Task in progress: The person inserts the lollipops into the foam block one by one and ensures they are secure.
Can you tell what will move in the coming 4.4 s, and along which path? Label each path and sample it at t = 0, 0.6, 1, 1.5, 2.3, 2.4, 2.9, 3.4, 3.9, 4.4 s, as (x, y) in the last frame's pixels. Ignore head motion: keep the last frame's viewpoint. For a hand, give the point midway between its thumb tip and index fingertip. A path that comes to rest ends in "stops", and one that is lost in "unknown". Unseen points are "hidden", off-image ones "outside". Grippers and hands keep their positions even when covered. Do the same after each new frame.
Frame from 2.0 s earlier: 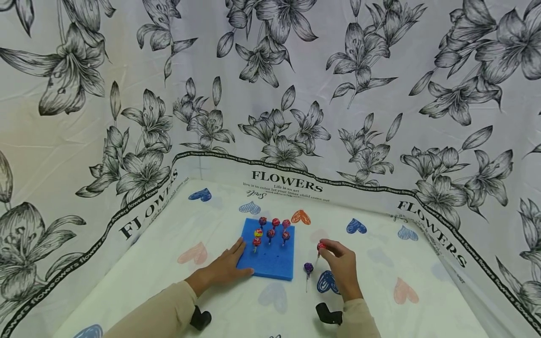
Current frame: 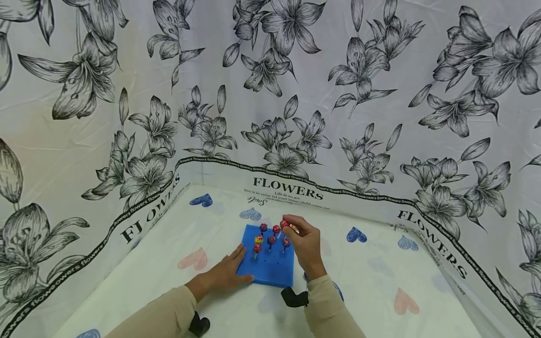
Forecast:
red lollipop: (284, 224) (277, 233) (272, 241) (269, 246) stops
right hand: (278, 223) (271, 232) (265, 239) (262, 244) (261, 247) (263, 246) (279, 234) (299, 233) (309, 240) (305, 253)

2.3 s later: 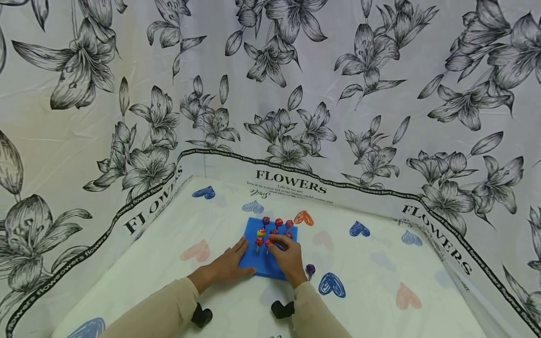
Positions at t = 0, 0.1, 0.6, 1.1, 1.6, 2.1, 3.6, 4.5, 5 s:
purple lollipop: (310, 269) (310, 269) (310, 269) (310, 269) (310, 269) (310, 269) (311, 264) (311, 234) (298, 223)
right hand: (263, 241) (266, 240) (281, 229) (301, 228) (311, 235) (308, 247) (304, 259) (306, 231) (294, 220)

